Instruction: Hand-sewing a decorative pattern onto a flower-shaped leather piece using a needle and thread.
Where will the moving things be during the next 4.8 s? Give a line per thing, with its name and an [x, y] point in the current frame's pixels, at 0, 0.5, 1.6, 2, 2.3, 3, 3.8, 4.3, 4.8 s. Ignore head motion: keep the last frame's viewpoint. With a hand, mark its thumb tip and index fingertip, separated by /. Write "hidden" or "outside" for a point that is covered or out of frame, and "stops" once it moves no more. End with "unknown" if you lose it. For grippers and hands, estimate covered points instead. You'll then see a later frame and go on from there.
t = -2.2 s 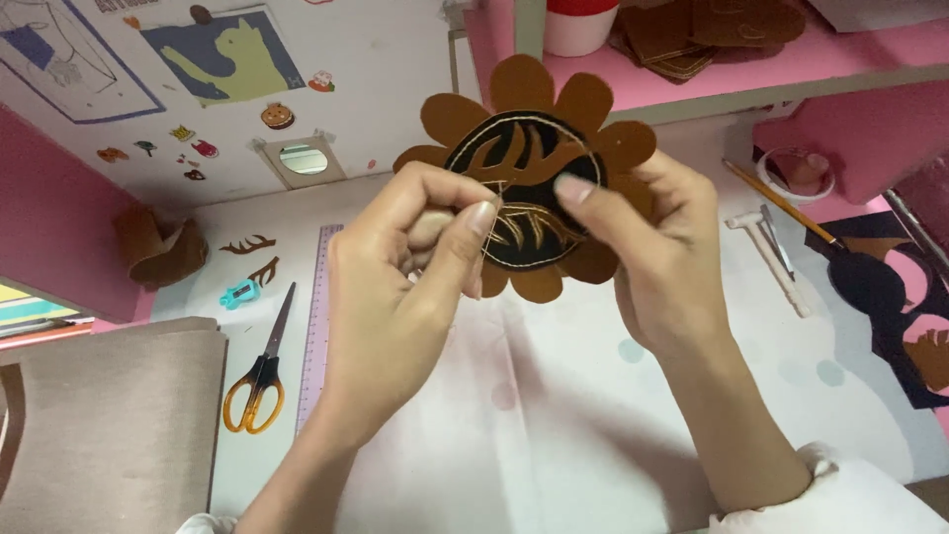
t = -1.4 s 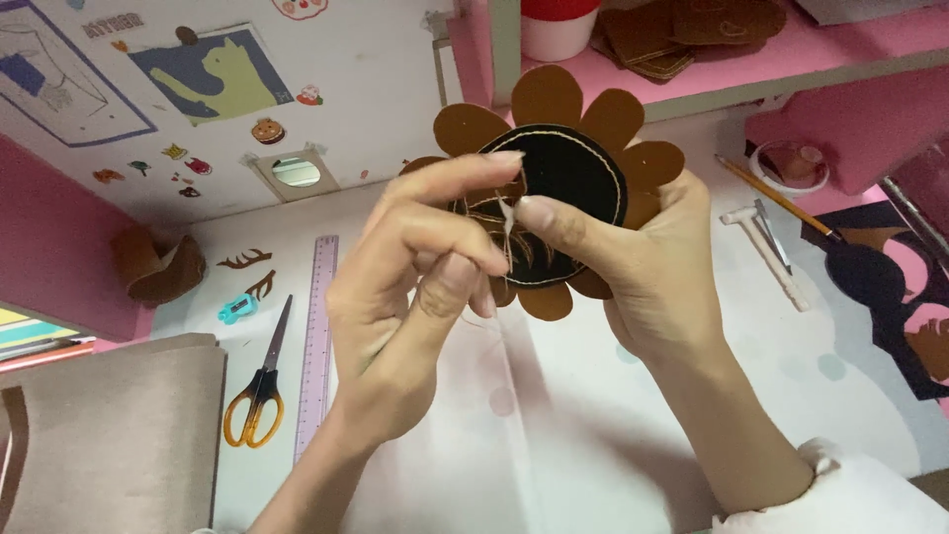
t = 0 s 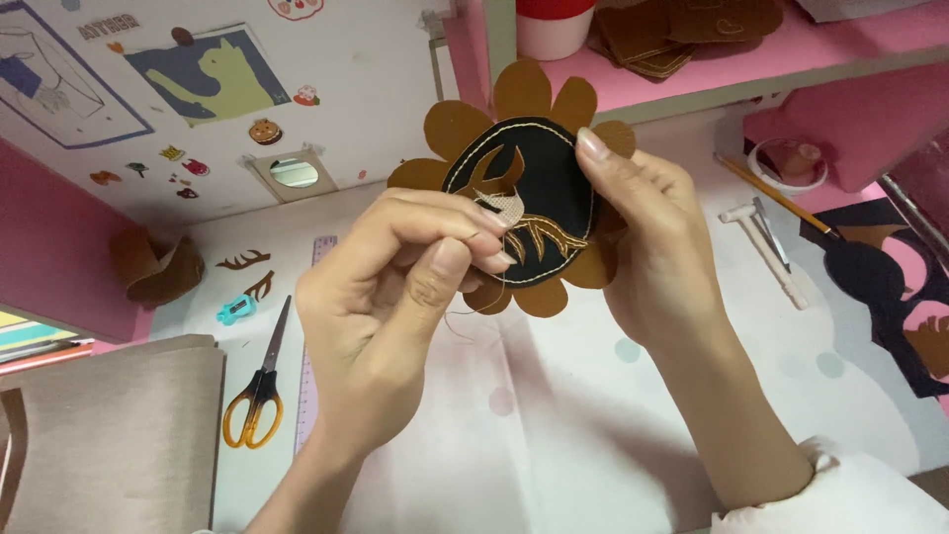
brown leather flower with black antler-patterned center: [519, 197] [514, 202] [518, 199] [508, 204] [501, 202] [517, 191] [529, 205] [528, 215] [547, 336]
sewing needle with tan thread: [473, 236] [465, 230] [435, 200] [478, 217] [479, 221] [382, 179] hidden hidden hidden
left hand: [452, 241]/[489, 254] [448, 233]/[484, 245] [424, 223]/[457, 233] [454, 227]/[487, 251] [451, 230]/[491, 254] [379, 176]/[392, 171] [512, 215]/[499, 223] [509, 231]/[497, 228] [329, 213]/[373, 188]
right hand: [583, 138]/[594, 205] [572, 143]/[573, 208] [576, 141]/[563, 199] [545, 233]/[566, 221] [537, 187]/[541, 202] [541, 159]/[531, 169] [548, 140]/[523, 153] [512, 190]/[523, 188] [569, 307]/[579, 314]

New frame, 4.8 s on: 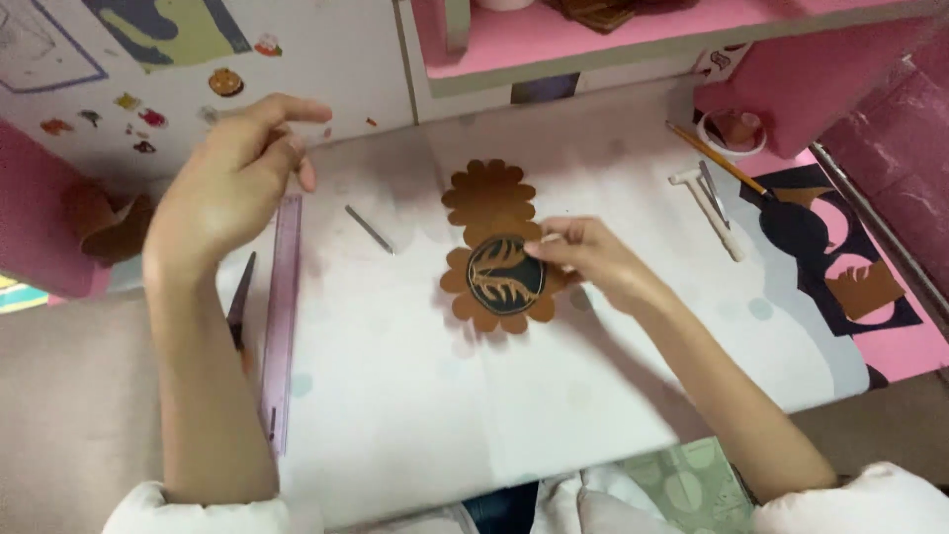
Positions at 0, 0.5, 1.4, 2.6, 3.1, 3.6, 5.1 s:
brown leather flower with black antler-patterned center: [503, 276] [497, 318] stops
flat metal stitching chisel: [713, 193] [713, 193] [709, 192] [468, 268] [468, 266] [473, 267] [466, 257]
left hand: [288, 139]/[332, 122] [366, 262]/[371, 230] [415, 278]/[420, 258] [483, 274]/[484, 269] [474, 274]/[477, 274] [481, 274]/[482, 276] [473, 269]/[475, 267]
right hand: [524, 249]/[533, 256] [556, 295]/[549, 271] [714, 200]/[733, 224] [517, 322]/[517, 276] [513, 325]/[511, 288] [513, 324]/[509, 288] [508, 312]/[520, 299]

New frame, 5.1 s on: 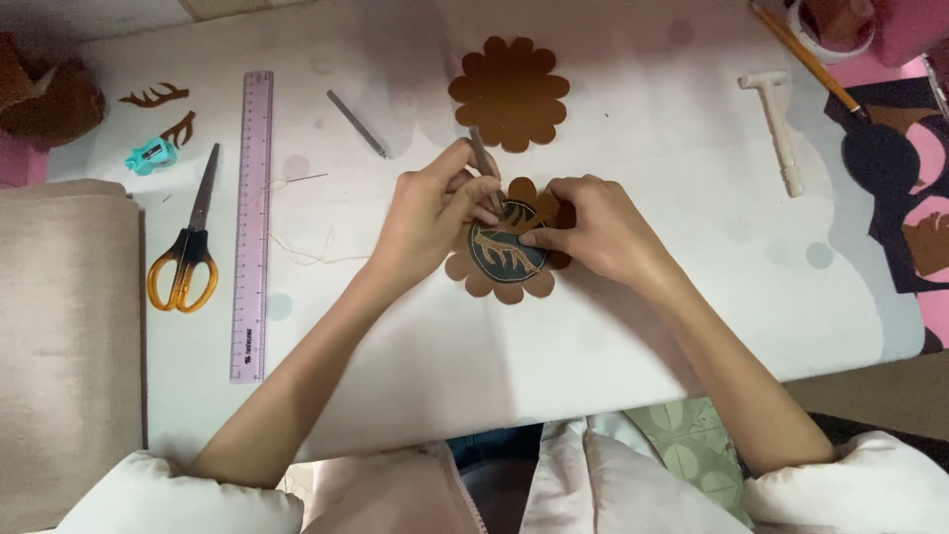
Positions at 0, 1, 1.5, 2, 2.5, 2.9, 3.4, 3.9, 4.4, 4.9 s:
brown leather flower with black antler-patterned center: [507, 240] [548, 240] [552, 242] [555, 243] stops
flat metal stitching chisel: [485, 166] [460, 229] [466, 232] [471, 229] [465, 228] [472, 231] [476, 227] [476, 228] [473, 226] [484, 238]
left hand: [492, 182]/[495, 180] [496, 227]/[493, 214] [499, 228]/[490, 223] [501, 229]/[498, 219] [494, 223]/[493, 221] [506, 229]/[502, 220] [503, 227]/[500, 224] [504, 229]/[502, 228] [497, 224]/[505, 218] [509, 236]/[504, 229]
right hand: [529, 237]/[543, 222] [578, 228]/[577, 230] [584, 231]/[583, 232] [584, 227]/[574, 222] [586, 230]/[579, 222] [587, 230]/[585, 231] [585, 231]/[573, 222] [587, 231]/[579, 226] [586, 232]/[572, 219] [584, 231]/[566, 216]

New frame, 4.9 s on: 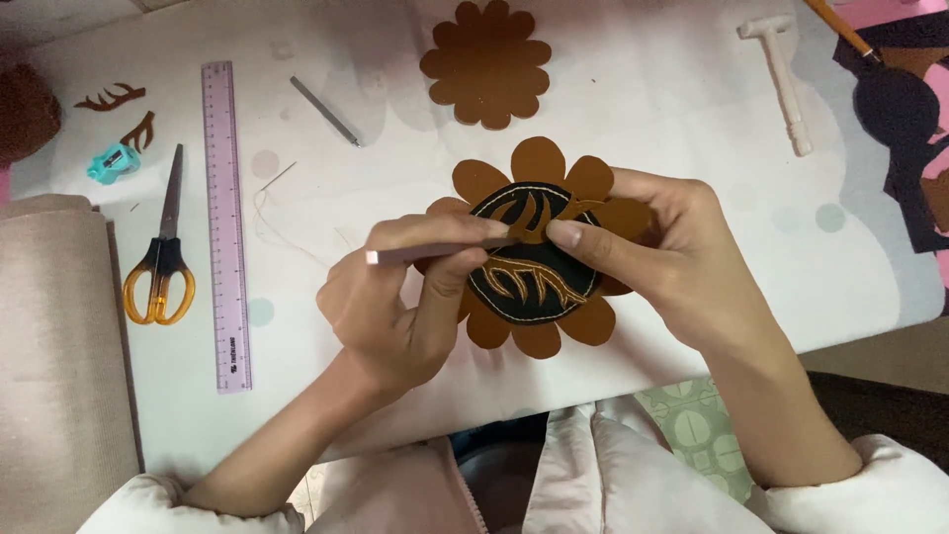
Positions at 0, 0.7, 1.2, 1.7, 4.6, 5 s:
brown leather flower with black antler-patterned center: [528, 249] [517, 232] [509, 242] [509, 250] stops
flat metal stitching chisel: [437, 251] [484, 224] [505, 212] [512, 201] [507, 208] [516, 212]
small white mallet: [781, 85] [781, 85] [781, 85] [764, 79] [594, 273] [570, 255]
left hand: [465, 246]/[459, 238] [494, 224]/[506, 224] [511, 225]/[498, 226] [496, 212]/[473, 230] [503, 225]/[480, 249] [506, 235]/[494, 240]
right hand: [555, 228]/[537, 211] [535, 208]/[536, 225] [534, 199]/[522, 196] [771, 112]/[803, 120] [673, 275]/[687, 272] [648, 279]/[654, 283]

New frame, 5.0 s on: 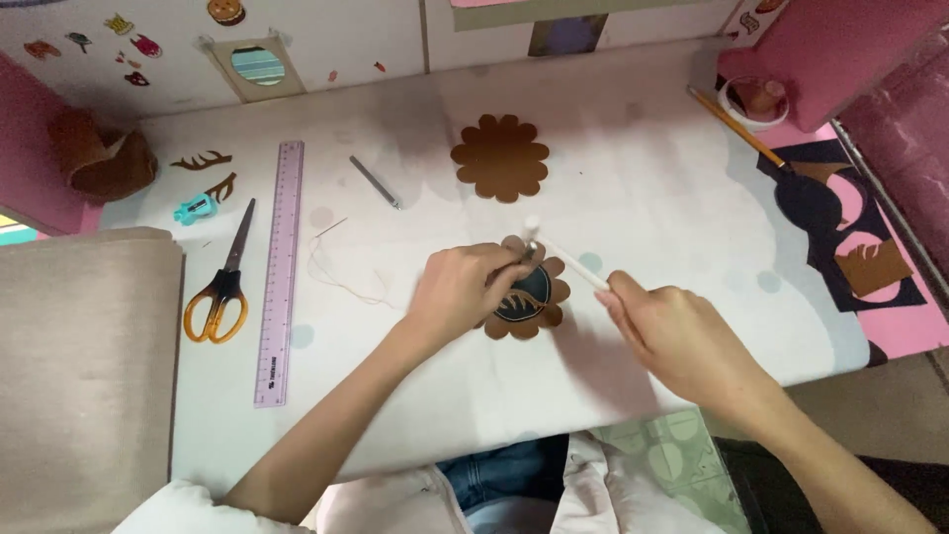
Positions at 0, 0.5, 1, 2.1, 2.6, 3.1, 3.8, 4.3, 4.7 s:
brown leather flower with black antler-patterned center: [519, 289] [481, 240] [498, 250] [505, 279] [505, 279] [505, 279] [475, 238] [509, 267] [504, 281]
flat metal stitching chisel: [528, 252] [454, 198] [467, 206] [506, 242] [503, 240] [504, 246] [437, 201] [478, 219] [500, 249]
small white mallet: [575, 266] [626, 189] [598, 201] [742, 153] [562, 255] [857, 256] [729, 170] [666, 162] [513, 191]
left hand: [520, 269]/[509, 275] [467, 222]/[484, 234] [474, 211]/[485, 222] [502, 256]/[489, 258] [500, 261]/[491, 258] [498, 258]/[486, 260] [455, 257]/[473, 242] [491, 239]/[485, 250] [506, 264]/[496, 240]
right hand: [631, 302]/[636, 308] [637, 238]/[606, 280] [599, 241]/[572, 275] [728, 259]/[717, 273] [613, 298]/[621, 305] [706, 284]/[693, 311] [733, 230]/[728, 282] [639, 241]/[638, 247] [504, 265]/[536, 257]

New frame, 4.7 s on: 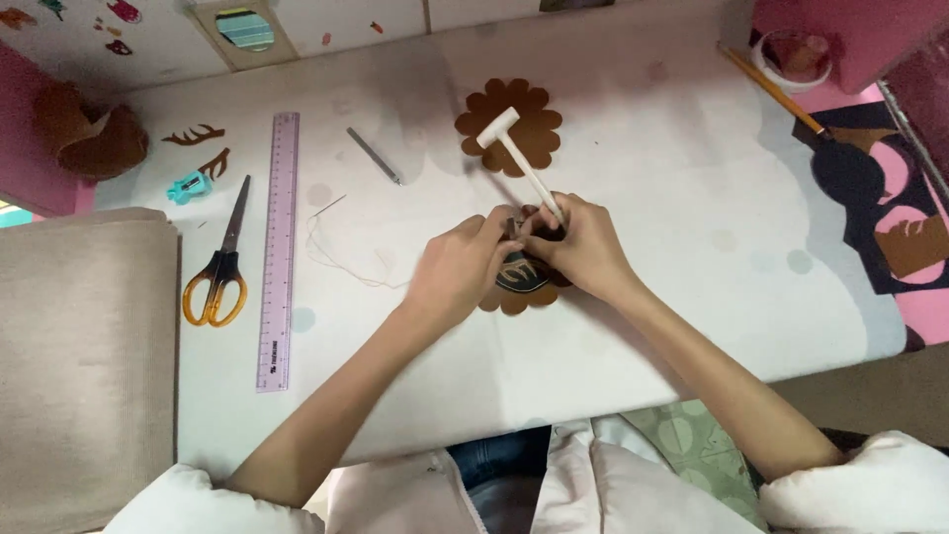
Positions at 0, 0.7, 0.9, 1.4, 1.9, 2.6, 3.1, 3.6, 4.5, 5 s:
brown leather flower with black antler-patterned center: [516, 261] [517, 258] [516, 258] [516, 258] [506, 270] [447, 61] [471, 28] [467, 34] outside outside
sewing needle with tan thread: [329, 205] [329, 205] [329, 205] hidden hidden outside outside outside hidden hidden
flat metal stitching chisel: [510, 230] [463, 193] [407, 162] [430, 195] stops
small white mallet: [525, 165] [554, 155] [589, 151] [624, 147] [644, 166] hidden hidden hidden hidden hidden
left hand: [518, 245]/[507, 218] [480, 206]/[474, 212] [423, 191]/[427, 190] [366, 170]/[363, 165] [329, 183]/[336, 190] outside [386, 24]/[406, 22] [388, 51]/[405, 44] outside/[376, 34] outside
right hand: [515, 244]/[550, 236] [533, 222]/[571, 226] [599, 184]/[611, 214] [594, 187]/[607, 184] [508, 250]/[521, 226] [478, 33]/outside [509, 0]/outside [504, 10]/outside outside outside

